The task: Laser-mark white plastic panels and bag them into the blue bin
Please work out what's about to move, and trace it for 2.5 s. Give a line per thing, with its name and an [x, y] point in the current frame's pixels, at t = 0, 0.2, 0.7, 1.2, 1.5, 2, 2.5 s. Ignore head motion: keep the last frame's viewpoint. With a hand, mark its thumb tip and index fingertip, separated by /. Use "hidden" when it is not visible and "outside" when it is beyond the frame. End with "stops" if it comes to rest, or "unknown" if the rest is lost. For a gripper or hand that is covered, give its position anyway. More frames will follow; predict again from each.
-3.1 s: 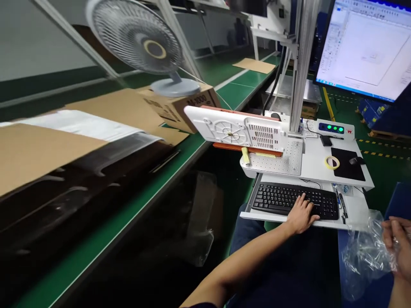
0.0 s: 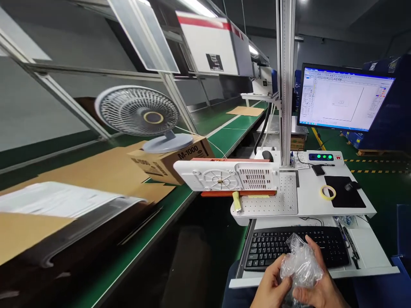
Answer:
clear plastic bag: [301, 267] [302, 269] [308, 268] [304, 272] [310, 262] [284, 200] [273, 186]
left hand: [296, 274]/[297, 269] [300, 275]/[301, 271] [304, 293]/[296, 247] [304, 287]/[305, 264] [287, 268]/[286, 246] [201, 188]/[189, 185] [200, 174]/[184, 171]
right hand: [301, 290]/[307, 239] [299, 272]/[303, 247] [310, 259]/[311, 247] [298, 276]/[308, 248] [308, 250]/[320, 238] [276, 192]/[287, 183] [266, 179]/[274, 176]

